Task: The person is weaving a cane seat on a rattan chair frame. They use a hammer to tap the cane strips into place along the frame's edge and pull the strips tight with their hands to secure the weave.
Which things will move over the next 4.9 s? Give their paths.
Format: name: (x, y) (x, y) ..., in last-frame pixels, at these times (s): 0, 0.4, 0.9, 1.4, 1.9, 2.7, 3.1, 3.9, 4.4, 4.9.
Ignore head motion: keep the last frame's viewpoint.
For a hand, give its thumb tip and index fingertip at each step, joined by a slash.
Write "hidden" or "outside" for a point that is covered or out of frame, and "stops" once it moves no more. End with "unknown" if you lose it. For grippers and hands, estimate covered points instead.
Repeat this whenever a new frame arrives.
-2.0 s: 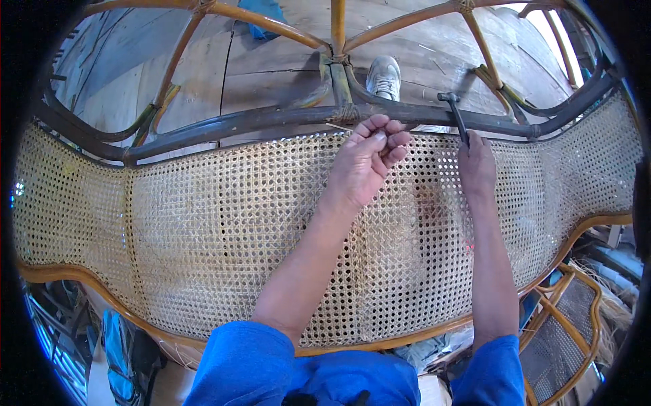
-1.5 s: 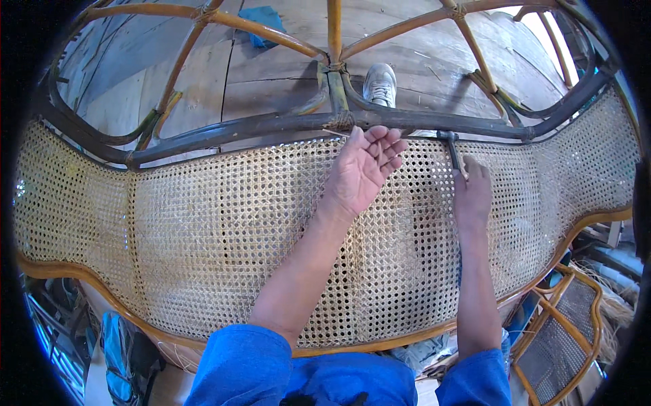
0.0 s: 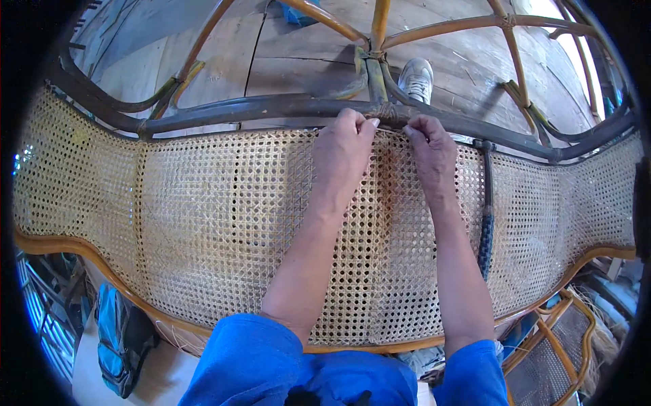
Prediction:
left hand: (372, 124)/(357, 126) (373, 121)/(362, 123) (374, 119)/(363, 124) (375, 121)/(366, 126) (384, 130)/(372, 130) (365, 120)/(357, 122) (366, 118)/(359, 122) (374, 119)/(367, 122) (370, 116)/(363, 121) (369, 114)/(361, 116)
right hand: (409, 131)/(412, 123) (408, 135)/(408, 127) (405, 136)/(405, 129) (406, 133)/(405, 127) (404, 133)/(403, 122) (405, 139)/(400, 125) (407, 134)/(400, 125) (407, 134)/(399, 125) (408, 131)/(404, 122) (411, 129)/(405, 119)

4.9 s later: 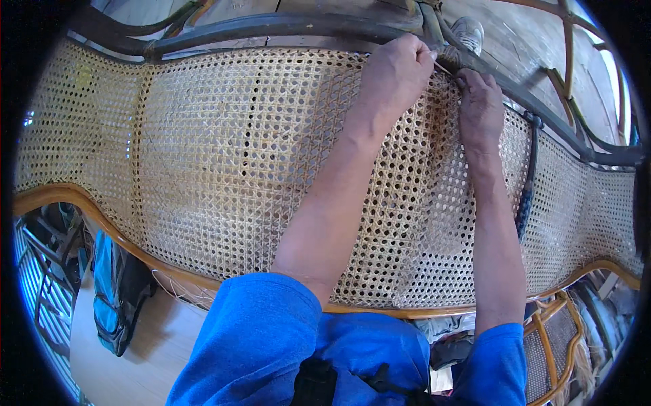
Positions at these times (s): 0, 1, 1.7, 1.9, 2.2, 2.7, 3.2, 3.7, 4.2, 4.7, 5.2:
hammer with blue grip: (530, 181) (530, 181) (511, 174) (498, 171) (486, 167) (484, 166) (484, 167) (521, 172) (512, 138) (511, 129) (506, 145)
left hand: (432, 54)/(419, 55) (424, 55)/(412, 56) (429, 58)/(412, 59) (430, 58)/(414, 61) (429, 59)/(412, 61) (429, 59)/(413, 61) (431, 56)/(414, 59) (438, 67)/(420, 67) (437, 65)/(423, 64) (435, 66)/(421, 63) (430, 63)/(417, 63)
right hand: (468, 83)/(462, 71) (516, 123)/(524, 109) (493, 194)/(503, 180) (485, 179)/(494, 176) (476, 170)/(481, 171) (476, 177)/(486, 176) (474, 170)/(484, 171) (511, 179)/(521, 170) (507, 142)/(522, 143) (506, 131)/(519, 145) (501, 144)/(508, 161)

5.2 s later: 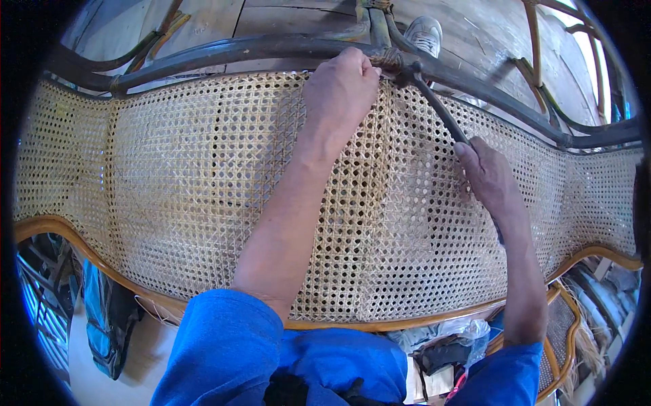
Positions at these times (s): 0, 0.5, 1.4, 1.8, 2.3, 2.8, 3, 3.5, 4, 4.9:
hammer with blue grip: (464, 144) (474, 143) (497, 187) stops
thin cane binding strip: (386, 77) (388, 74) (376, 59) (383, 67) (389, 74) (390, 75) (391, 76) stops
left hand: (374, 70)/(362, 72) (373, 60)/(364, 65) (343, 39)/(432, 59) (408, 49)/(420, 59) (377, 67)/(369, 58) (381, 62)/(371, 60) (385, 69)/(374, 68) (389, 75)/(378, 71) (384, 71)/(373, 67) (388, 74)/(381, 69)
right hand: (457, 144)/(470, 160) (463, 140)/(470, 165) (450, 119)/(453, 103) (426, 102)/(427, 94) (412, 80)/(414, 71) (406, 84)/(404, 74) (406, 78)/(407, 70) (403, 84)/(402, 75) stops

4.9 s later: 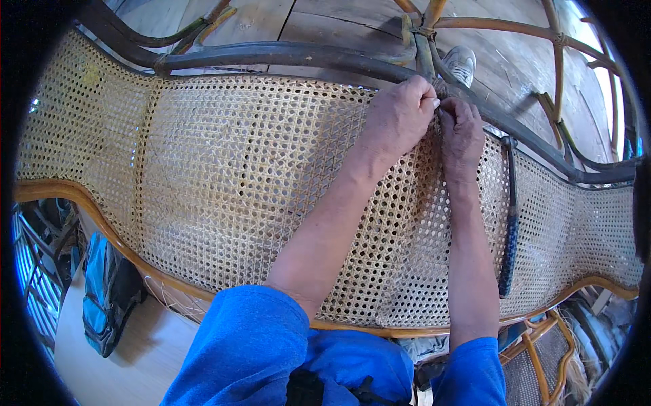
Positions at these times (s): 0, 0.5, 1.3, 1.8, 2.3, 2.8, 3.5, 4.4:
hammer with blue grip: (513, 213) (513, 213) (513, 213) (513, 213) (513, 213) (513, 213) (511, 214) (465, 189)
left hand: (433, 101)/(426, 95) (425, 99)/(430, 93) (426, 100)/(430, 94) (427, 101)/(430, 98) (427, 105)/(426, 103) (416, 99)/(420, 94) stops
right hand: (444, 111)/(445, 102) (448, 105)/(452, 100) (443, 107)/(445, 96) (445, 111)/(441, 99) (446, 115)/(440, 103) (443, 105)/(442, 100) (511, 207)/(519, 201) (453, 177)/(461, 187)

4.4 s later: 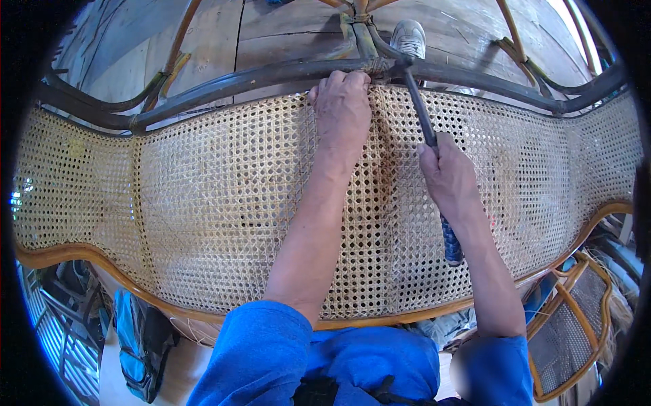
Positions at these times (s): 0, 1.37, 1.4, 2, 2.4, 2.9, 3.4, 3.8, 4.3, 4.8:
hammer with blue grip: (435, 154) (470, 167) stops
bunch of small nails: hidden hidden hidden hidden (471, 320) (454, 313) (447, 301) hidden hidden hidden
left hand: (363, 86)/(366, 81) (335, 143)/(329, 120) (332, 142)/(326, 119) (334, 136)/(330, 112) (358, 179)/(348, 152) (465, 280)/(481, 303) (455, 281)/(463, 292) (433, 243)/(438, 249) (339, 105)/(347, 108) (360, 79)/(350, 84)
right hand: (422, 147)/(434, 154) (530, 280)/(530, 274) (532, 294)/(531, 288) (464, 308)/(465, 306) (472, 319)/(469, 318) (458, 322)/(457, 313) (469, 314)/(463, 310) (441, 263)/(438, 256) (420, 149)/(422, 139) (396, 84)/(396, 77)

